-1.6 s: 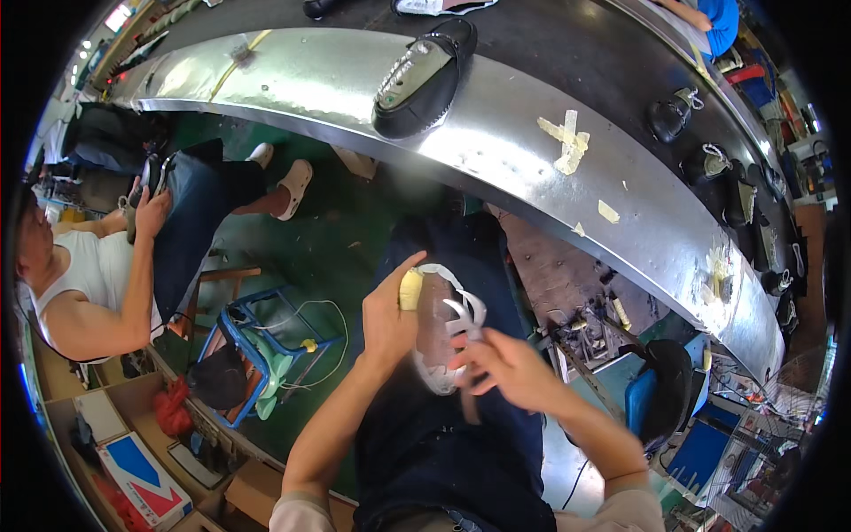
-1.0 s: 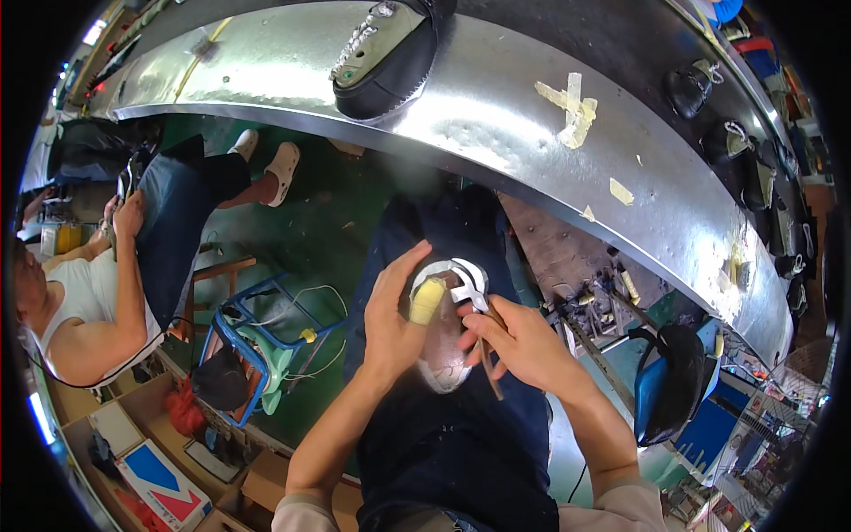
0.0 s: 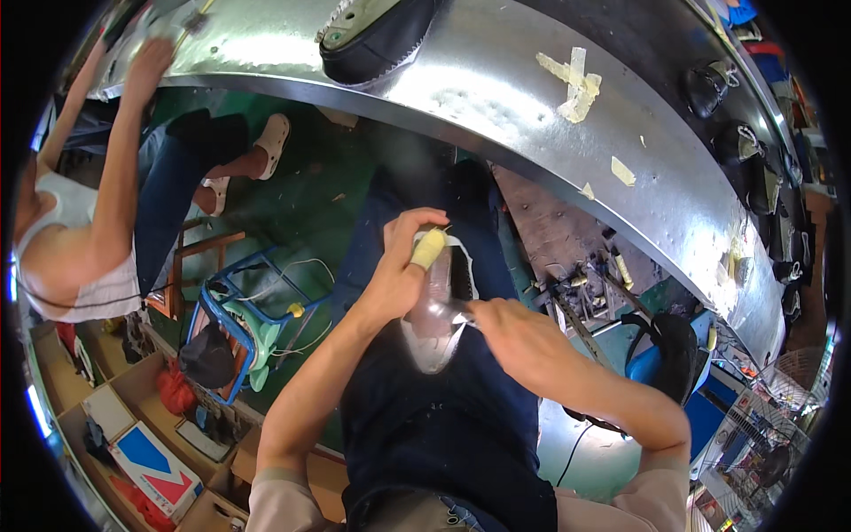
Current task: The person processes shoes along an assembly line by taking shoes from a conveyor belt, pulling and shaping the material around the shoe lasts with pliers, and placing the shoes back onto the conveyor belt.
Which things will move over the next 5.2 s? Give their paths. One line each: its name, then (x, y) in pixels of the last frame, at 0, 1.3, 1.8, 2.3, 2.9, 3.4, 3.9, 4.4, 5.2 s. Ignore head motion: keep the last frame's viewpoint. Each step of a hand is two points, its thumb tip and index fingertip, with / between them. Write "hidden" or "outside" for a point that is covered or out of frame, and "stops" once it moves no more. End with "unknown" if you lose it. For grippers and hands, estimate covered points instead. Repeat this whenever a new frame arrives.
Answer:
metal lasting pliers: (459, 313) (464, 363) (472, 299) (461, 283) (504, 336) (472, 333) (481, 327) (505, 348) (470, 330)
black loafer on green last: (437, 301) (444, 296) (452, 306) (437, 311) (454, 317) (452, 318) (436, 308) (438, 316) (445, 305)
left hand: (430, 245)/(443, 222) (431, 340)/(422, 310) (440, 318)/(420, 260) (454, 319)/(405, 248) (399, 277)/(429, 271) (427, 311)/(416, 272) (430, 313)/(401, 272) (459, 348)/(392, 286) (438, 291)/(411, 249)
right hand: (487, 337)/(489, 325) (469, 379)/(493, 377) (477, 320)/(499, 314) (456, 301)/(473, 290) (502, 350)/(497, 354) (502, 347)/(505, 336) (484, 354)/(498, 342) (517, 374)/(534, 360) (465, 337)/(474, 348)

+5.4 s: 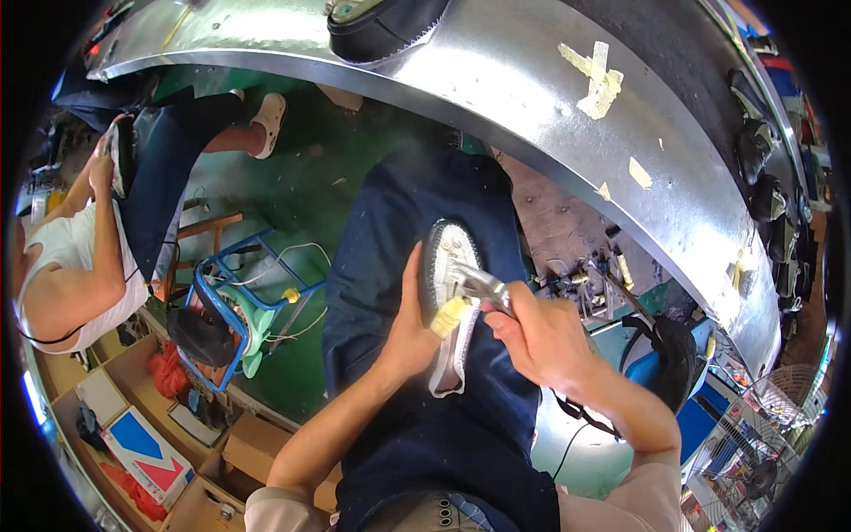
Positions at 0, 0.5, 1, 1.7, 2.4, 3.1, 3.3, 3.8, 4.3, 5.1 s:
metal lasting pliers: (492, 293) (609, 213) (648, 160) (648, 160) (648, 160) (648, 160) (648, 160) (648, 160) (648, 160) (616, 152)
black loafer on green last: (451, 306) (438, 309) (429, 311) (420, 300) (433, 316) (495, 300) (582, 281) (728, 92) stops
black loafer on green last: (386, 25) (386, 25) (386, 25) (386, 25) (386, 25) (386, 25) (386, 25) (394, 125) (435, 278) (433, 302)
left hand: (468, 309)/(419, 242) (384, 270)/(441, 271) (395, 265)/(442, 264) (397, 283)/(429, 274) (462, 314)/(446, 279) (451, 300)/(450, 248) (344, 114)/(300, 66) (400, 243)/(321, 178) (385, 253)/(412, 248) (412, 267)/(406, 216)
right hand: (486, 309)/(503, 301) (601, 233)/(610, 227) (466, 383)/(483, 314) (406, 316)/(413, 305) (476, 238)/(418, 257) (479, 327)/(494, 285) (647, 337)/(598, 277) (719, 96)/(743, 80) (438, 348)/(459, 302) (606, 206)/(615, 190)

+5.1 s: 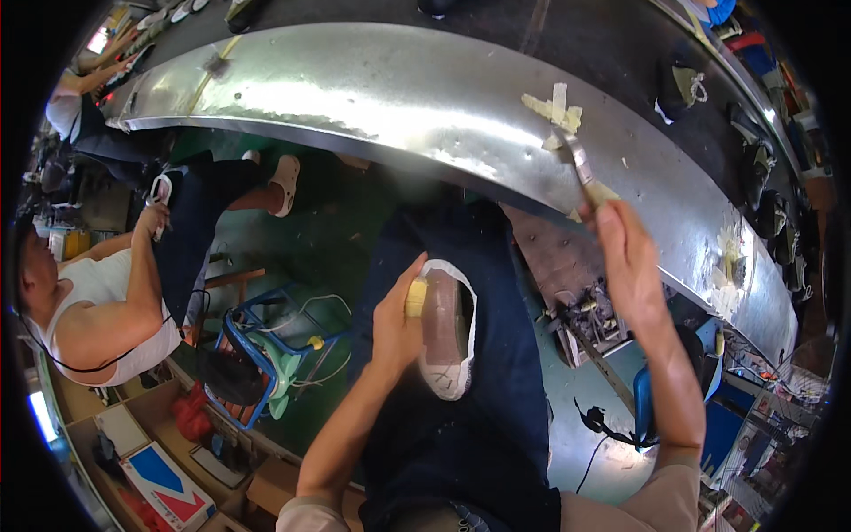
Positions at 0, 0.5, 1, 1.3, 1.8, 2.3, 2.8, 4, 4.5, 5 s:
metal lasting pliers: (585, 180) (480, 234) (496, 328) (489, 327) (511, 337) (477, 352) (458, 363) (460, 374) (479, 393) (487, 363)
black loafer on green last: (445, 329) (459, 320) (467, 325) (470, 322) (456, 328) (449, 326) (450, 326) (455, 329) (465, 324) (467, 337)
left hand: (426, 302)/(418, 258) (448, 290)/(444, 265) (455, 305)/(445, 280) (451, 295)/(450, 260) (448, 285)/(456, 260) (441, 314)/(423, 278) (444, 317)/(433, 274) (423, 331)/(458, 334) (449, 355)/(451, 340) (457, 380)/(433, 332)
right hand: (582, 227)/(591, 213) (482, 261)/(489, 249) (494, 347)/(489, 357) (485, 347)/(494, 341) (517, 364)/(517, 346) (503, 364)/(503, 352) (468, 379)/(473, 366) (460, 387)/(478, 384) (483, 405)/(498, 405) (493, 375)/(507, 362)

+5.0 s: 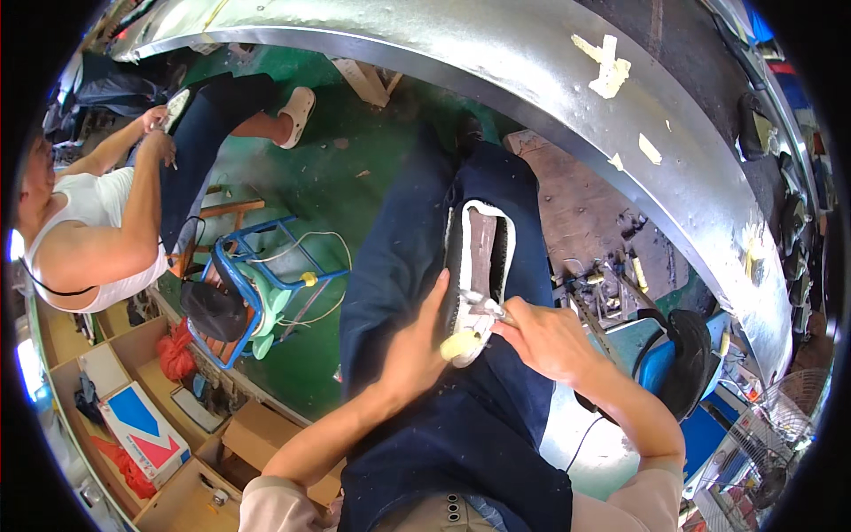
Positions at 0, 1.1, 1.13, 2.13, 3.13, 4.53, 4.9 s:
metal lasting pliers: (496, 313) (490, 246) (486, 247) (543, 277) (506, 292) (489, 291) (494, 266)
black loafer on green last: (479, 279) (476, 272) (474, 273) (457, 270) (502, 265) (484, 256) (486, 257)
left hand: (458, 330)/(439, 272) (478, 280)/(447, 210) (475, 282)/(445, 212) (431, 207)/(436, 191) (451, 254)/(451, 215) (481, 310)/(433, 218) (441, 234)/(448, 210)
right hand: (500, 328)/(518, 315) (485, 269)/(505, 262) (482, 267)/(503, 260) (528, 301)/(531, 286) (502, 308)/(512, 294) (497, 313)/(515, 308) (488, 287)/(492, 301)

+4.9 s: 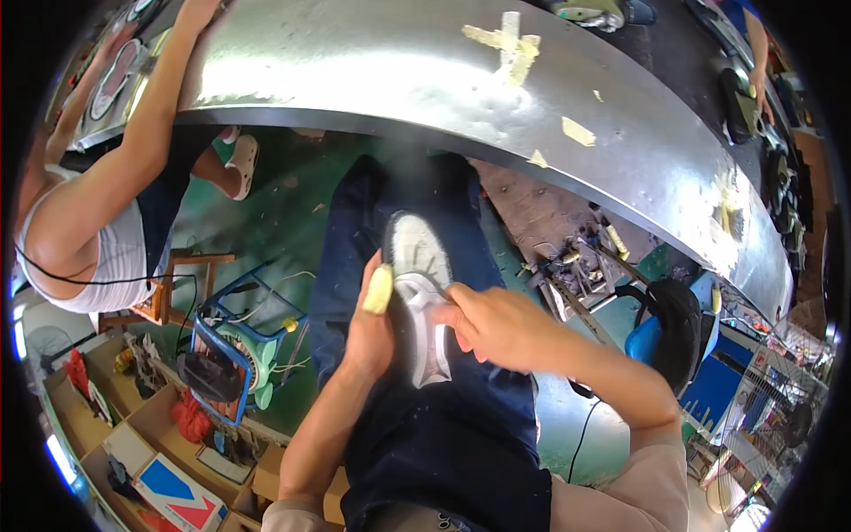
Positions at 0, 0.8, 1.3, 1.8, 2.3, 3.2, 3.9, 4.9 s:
metal lasting pliers: (439, 295) (485, 260) (595, 100) (595, 100) (595, 100) (595, 100) (595, 100) (589, 125)
black loafer on green last: (419, 298) (395, 310) (397, 322) (387, 330) (447, 339) (739, 72) hidden hidden
black loafer on green last: hidden outside outside outside outside outside outside (397, 297)
left hand: (383, 274)/(388, 245) (377, 274)/(406, 253) (368, 284)/(414, 273) (375, 291)/(380, 281) (378, 294)/(410, 263) (350, 233)/(348, 215) (329, 231)/(333, 212) (358, 280)/(400, 272)
right hand: (436, 320)/(447, 328) (475, 266)/(472, 275) (544, 187)/(546, 143) (370, 338)/(373, 325) (437, 388)/(439, 307) (631, 24)/(637, 10) outside (552, 167)/(558, 156)

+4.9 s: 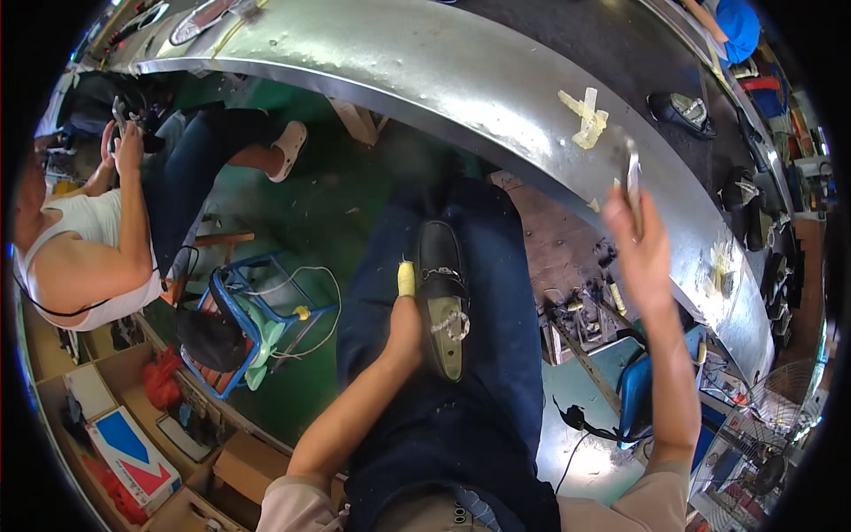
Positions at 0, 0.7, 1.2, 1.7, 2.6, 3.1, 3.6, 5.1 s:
metal lasting pliers: (633, 186) (502, 326) (544, 273) (534, 235) (497, 294) (495, 316) (493, 348) (486, 345)
black loafer on green last: (441, 298) (460, 308) (467, 274) (475, 288) (471, 298) (469, 300) (476, 306) (481, 306)
left hand: (409, 275)/(448, 277) (445, 283)/(460, 271) (461, 240)/(449, 212) (476, 258)/(461, 216) (471, 255)/(469, 228) (464, 251)/(472, 223) (422, 322)/(418, 299) (465, 351)/(444, 317)
right hand: (604, 211)/(606, 205) (482, 368)/(478, 373) (519, 289)/(522, 288) (511, 259)/(521, 251) (500, 327)/(511, 323) (517, 326)/(517, 319) (526, 366)/(526, 359) (494, 362)/(508, 349)

